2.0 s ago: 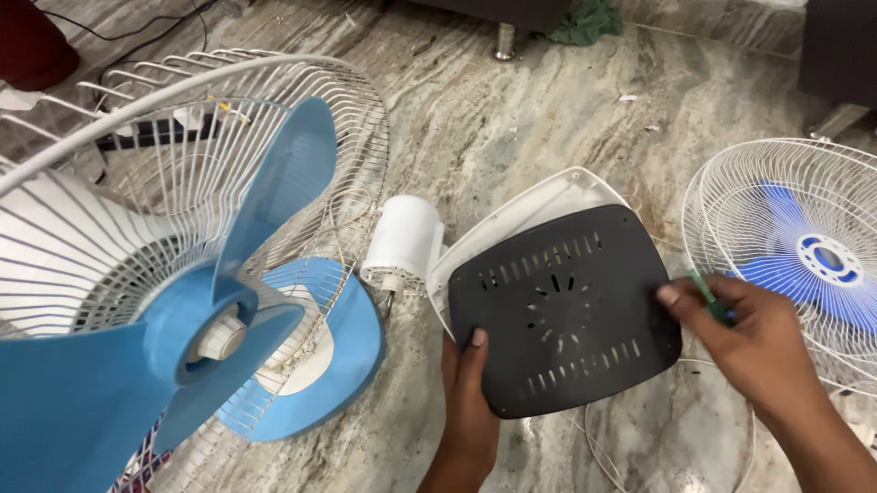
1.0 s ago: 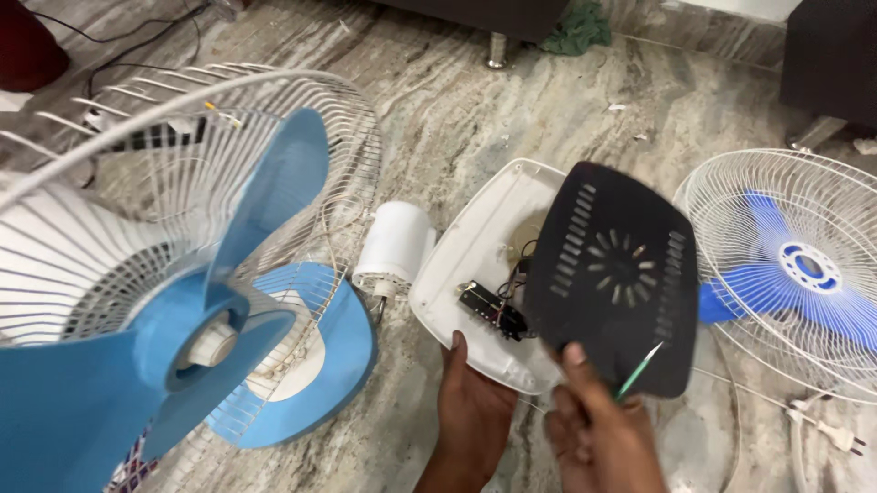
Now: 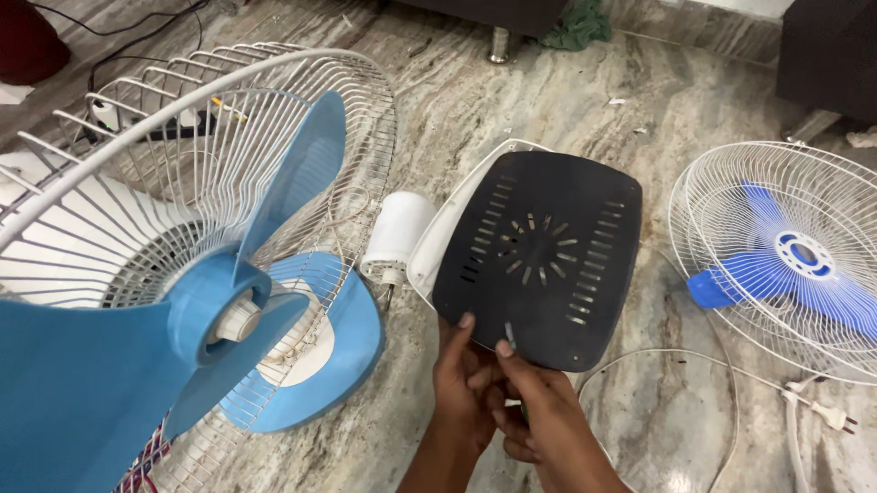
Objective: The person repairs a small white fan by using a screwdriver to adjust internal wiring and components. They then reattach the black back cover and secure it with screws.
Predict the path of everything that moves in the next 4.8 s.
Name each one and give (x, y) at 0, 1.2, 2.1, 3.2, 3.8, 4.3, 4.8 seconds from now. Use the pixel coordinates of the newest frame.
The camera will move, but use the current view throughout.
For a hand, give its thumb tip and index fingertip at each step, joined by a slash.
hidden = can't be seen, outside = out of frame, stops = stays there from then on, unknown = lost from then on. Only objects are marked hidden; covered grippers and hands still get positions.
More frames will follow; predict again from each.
black vented back cover: (539, 257) (543, 261) (521, 244) (518, 259) (526, 260) (531, 265) (538, 267)
green screwdriver: (511, 342) (646, 339) (600, 339) (551, 140) (551, 168) (560, 170) (622, 214)
left hand: (467, 320)/(469, 295) (431, 306)/(478, 283) (469, 311)/(464, 274) (466, 307)/(456, 277) (444, 299)/(458, 273) (499, 306)/(467, 273) (517, 322)/(472, 277)
right hand: (511, 347)/(489, 389) (607, 347)/(602, 347) (554, 341)/(552, 348) (535, 147)/(546, 150) (549, 179)/(549, 146) (556, 184)/(558, 149) (614, 223)/(613, 191)

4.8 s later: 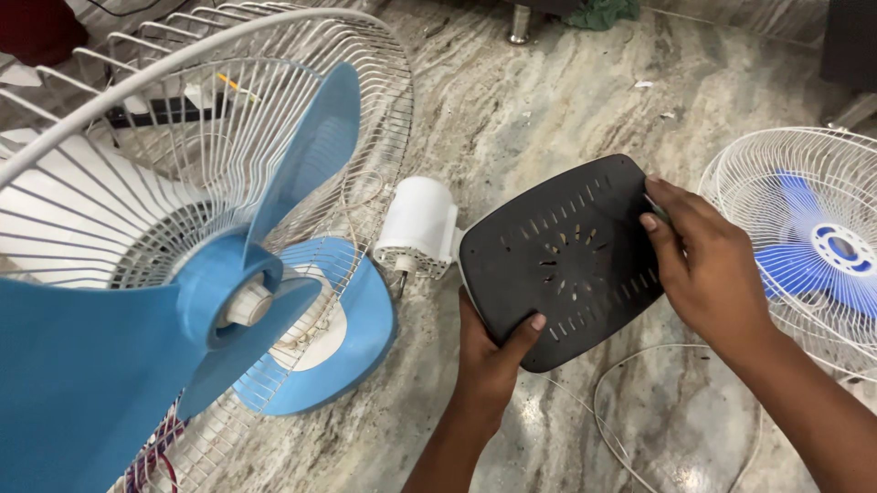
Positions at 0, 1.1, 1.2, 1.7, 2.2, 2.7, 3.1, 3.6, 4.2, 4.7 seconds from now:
black vented back cover: (565, 262) (554, 256) (556, 253) (551, 253) (535, 262) (525, 260) (512, 260) (516, 257) (529, 260) (558, 245)
green screwdriver: (656, 208) (784, 336) (776, 326) (701, 329) (698, 333) hidden hidden hidden hidden (679, 355)
left hand: (542, 318)/(494, 270) (515, 302)/(485, 267) (514, 302)/(485, 266) (507, 301)/(473, 272) (495, 300)/(470, 277) (489, 303)/(465, 275) (485, 304)/(463, 277) (488, 301)/(463, 274) (497, 305)/(469, 275) (511, 305)/(481, 268)
right hand: (647, 218)/(647, 184) (743, 333)/(733, 329) (734, 330)/(724, 326) (685, 335)/(683, 328) (675, 336)/(676, 333) (810, 334)/(799, 327) outside outside outside (617, 360)/(611, 325)

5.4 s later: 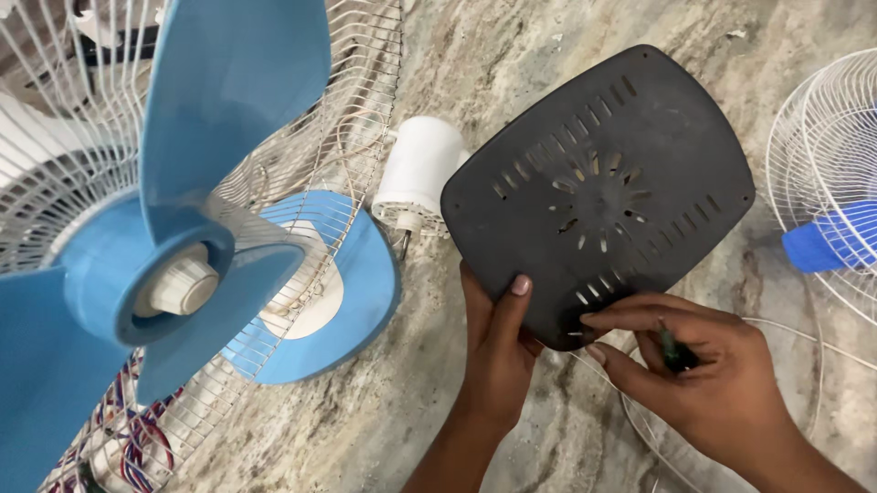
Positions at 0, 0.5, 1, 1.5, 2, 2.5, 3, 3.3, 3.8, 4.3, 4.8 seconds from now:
black vented back cover: (598, 196) (603, 202) (578, 189) (573, 191) (583, 201) (597, 208) stops
green screwdriver: (671, 348) (617, 369) (691, 322) (618, 353) (598, 344) (645, 371) (608, 352) (604, 353) (603, 354) (600, 356) (590, 353)
screw with black rubber foot: (577, 333) (570, 341) (557, 334) (553, 329) (560, 333) (570, 338) (573, 341) (571, 339) (575, 341) (569, 340) (563, 335)
left hand: (519, 277)/(495, 234) (534, 287)/(503, 242) (511, 277)/(482, 235) (508, 275)/(480, 234) (519, 281)/(491, 241) (535, 286)/(507, 242) (539, 289)/(512, 242) (537, 288)/(508, 240) (547, 289)/(515, 243) (549, 291)/(522, 249) (543, 286)/(511, 242)
right hand: (599, 359)/(591, 325) (594, 383)/(583, 340) (672, 361)/(639, 272) (638, 370)/(631, 342) (638, 383)/(623, 344) (626, 392)/(623, 369) (645, 407)/(619, 356) (643, 406)/(621, 356) (637, 404)/(629, 371) (638, 393)/(640, 350) (625, 391)/(629, 368)

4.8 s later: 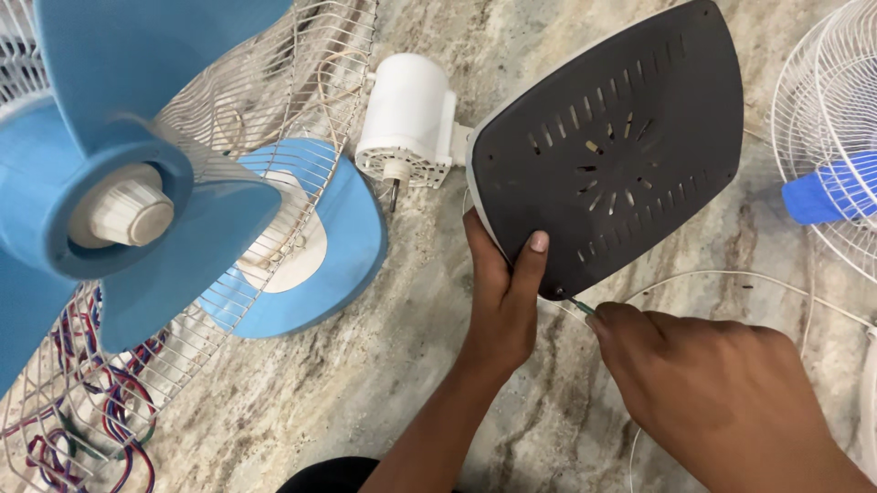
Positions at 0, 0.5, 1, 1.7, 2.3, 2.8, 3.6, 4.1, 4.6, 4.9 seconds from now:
black vented back cover: (607, 152) (598, 150) (603, 163) (594, 168) (583, 158) stops
white fan base housing: (474, 171) (467, 171) (488, 171) (476, 168) (452, 177) (447, 180) (450, 178) stops
green screwdriver: (585, 310) (575, 303) (592, 320) (596, 331) (614, 352) (597, 341) (605, 336) (603, 338) (599, 333) (561, 309)
screw with black rubber foot: (558, 290) (550, 286) (551, 284) (548, 291) (536, 294) stops
left hand: (539, 234)/(507, 189) (530, 231)/(497, 186) (533, 232)/(506, 185) (526, 233)/(489, 184) (511, 233)/(482, 187) stops
right hand: (619, 347)/(625, 325) (600, 336)/(610, 326) (583, 340)/(589, 311) (577, 334)/(574, 313) (589, 355)/(594, 326) (577, 345)/(578, 320) (585, 341)/(582, 314) (575, 339)/(573, 310) (573, 342)/(570, 303) (577, 342)/(563, 313)

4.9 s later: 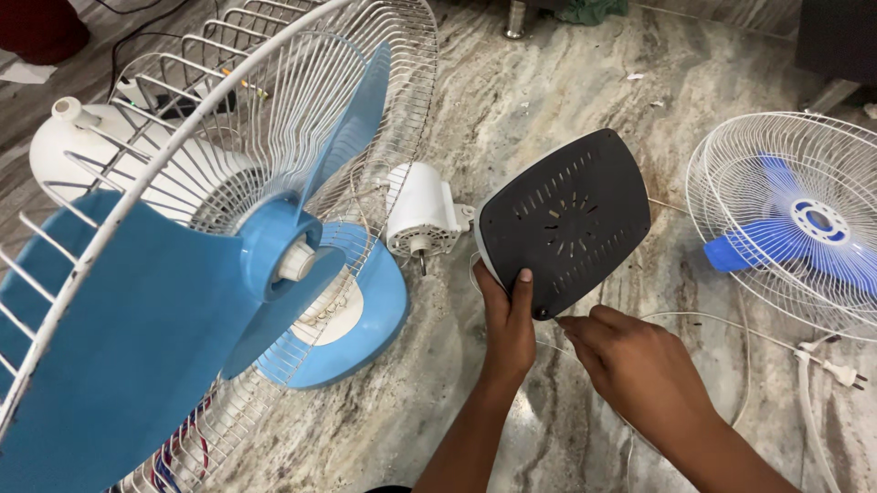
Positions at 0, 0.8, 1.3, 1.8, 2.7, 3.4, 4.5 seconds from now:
green screwdriver: (562, 322) (563, 325) (563, 323) (578, 336) (566, 323) (597, 332) (581, 332)

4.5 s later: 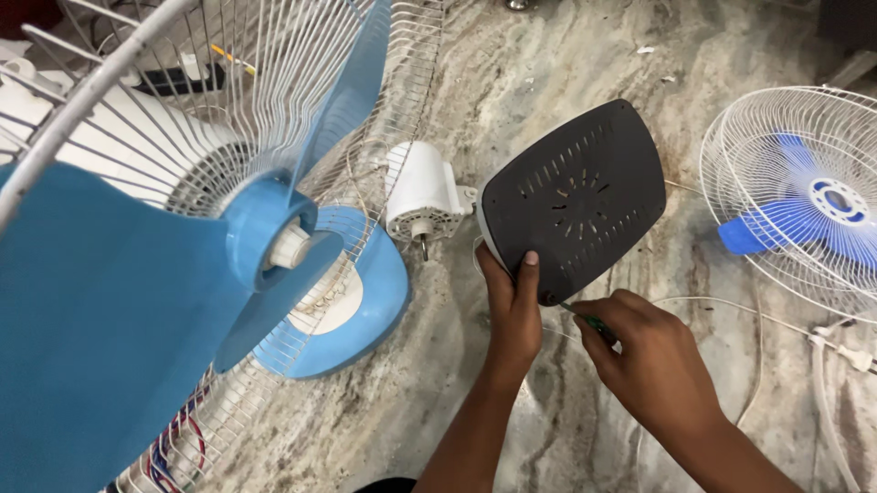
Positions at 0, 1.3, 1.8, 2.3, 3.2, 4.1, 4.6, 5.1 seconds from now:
green screwdriver: (591, 322) (572, 311) (568, 307) (566, 311) (569, 312) (597, 320) (589, 319) (560, 310)

